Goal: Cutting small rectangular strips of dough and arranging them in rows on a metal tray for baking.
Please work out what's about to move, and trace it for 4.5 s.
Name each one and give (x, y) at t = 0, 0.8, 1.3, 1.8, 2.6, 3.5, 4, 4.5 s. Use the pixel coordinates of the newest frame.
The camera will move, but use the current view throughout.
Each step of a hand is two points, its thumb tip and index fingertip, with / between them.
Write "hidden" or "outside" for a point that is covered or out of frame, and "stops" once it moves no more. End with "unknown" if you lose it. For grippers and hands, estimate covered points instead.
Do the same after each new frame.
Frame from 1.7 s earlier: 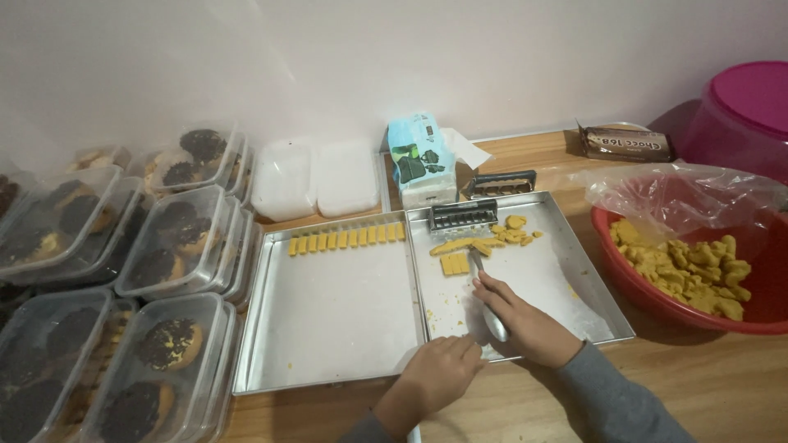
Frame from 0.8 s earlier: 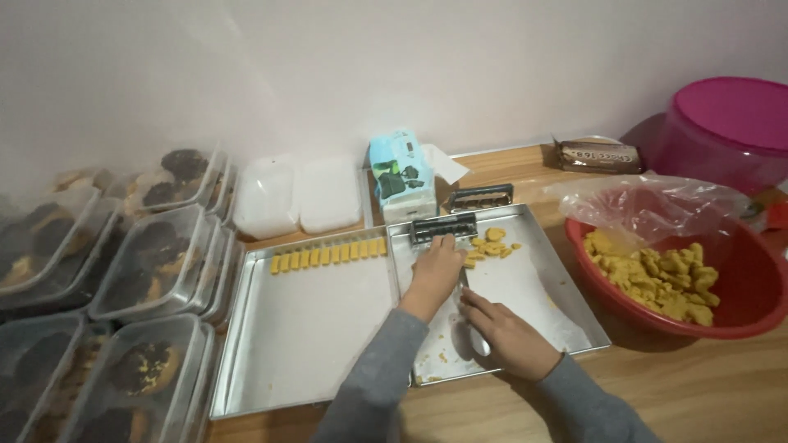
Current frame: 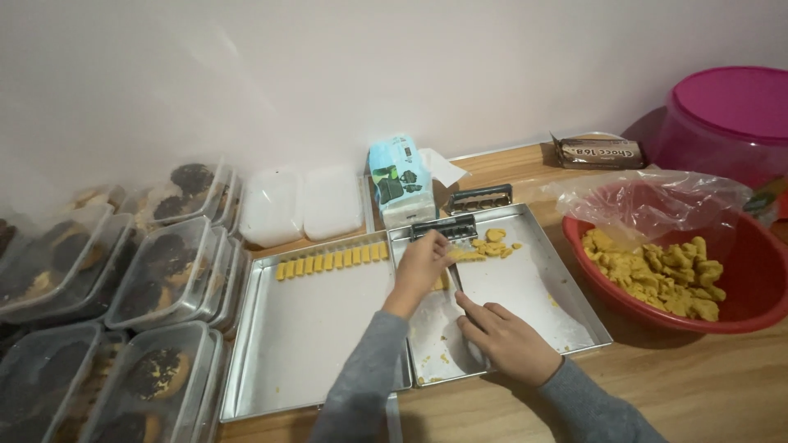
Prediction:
metal spoon: (465, 316) (477, 314) (482, 320) (482, 318) (480, 318) (457, 356) (493, 316) (492, 315)
left hand: (455, 257)/(447, 248) (430, 317)/(424, 316) (427, 318)/(422, 313) (422, 313)/(422, 311) (423, 310)/(420, 309) (424, 312)/(425, 299) (413, 305)/(416, 293) (435, 322)/(435, 306)
right hand: (486, 370)/(462, 324) (495, 329)/(478, 323) (491, 337)/(486, 332) (495, 331)/(488, 328) (501, 323)/(483, 326) (447, 379)/(465, 370) (498, 299)/(505, 316) (497, 295)/(508, 319)

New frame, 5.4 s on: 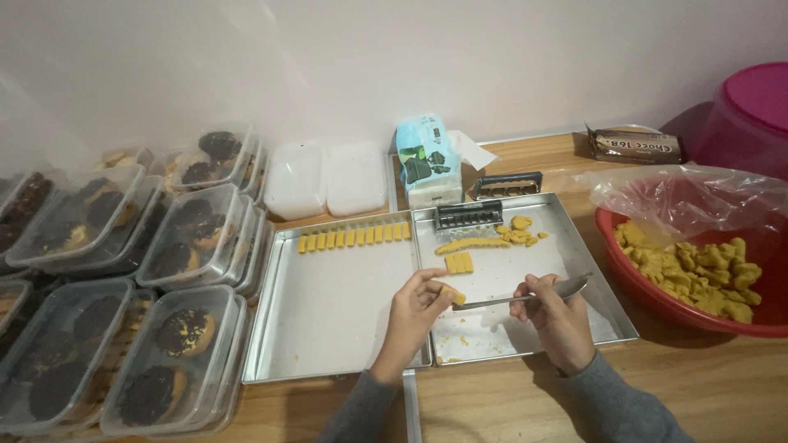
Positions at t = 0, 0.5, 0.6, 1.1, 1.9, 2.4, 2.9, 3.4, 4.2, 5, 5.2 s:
small rectangular dough strip: (454, 297) (465, 300) (465, 301) (466, 304) (451, 292) (452, 297) (452, 299) (452, 299) (355, 267) hidden hidden
left hand: (454, 294)/(449, 273) (462, 304)/(466, 297) (463, 306)/(465, 299) (464, 306)/(470, 299) (449, 292)/(453, 273) (453, 291)/(438, 267) (454, 293)/(435, 268) (454, 292)/(439, 271) (359, 266)/(342, 245) (287, 242)/(288, 239) (286, 241)/(288, 242)
right hand: (530, 277)/(541, 303) (530, 275)/(529, 294) (530, 276)/(530, 294) (528, 276)/(533, 297) (532, 282)/(541, 289) (521, 306)/(515, 301) (521, 305)/(515, 307) (524, 303)/(517, 303) (533, 289)/(526, 290) (535, 289)/(528, 298) (536, 293)/(530, 298)

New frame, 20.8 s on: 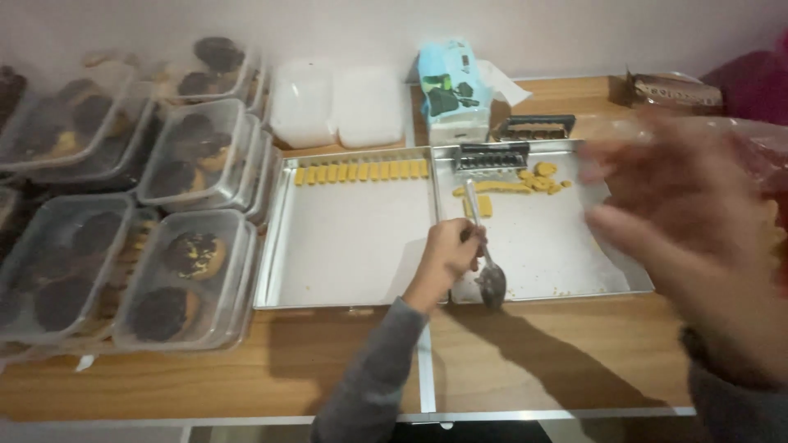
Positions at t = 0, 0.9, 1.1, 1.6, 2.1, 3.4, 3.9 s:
metal spoon: (481, 246) (441, 231) (434, 224) (367, 143) (342, 129) (315, 135) (311, 139)
left hand: (484, 227)/(485, 246) (429, 208)/(438, 218) (424, 211)/(437, 229) (356, 241)/(356, 249) (342, 248)/(345, 251) (350, 250)/(353, 252) (352, 251)/(352, 253)
right hand: (574, 209)/(591, 124) (452, 243)/(426, 236) (423, 221)/(407, 215) (355, 136)/(366, 133) (338, 119)/(339, 108) (310, 139)/(310, 126) (307, 143)/(308, 133)

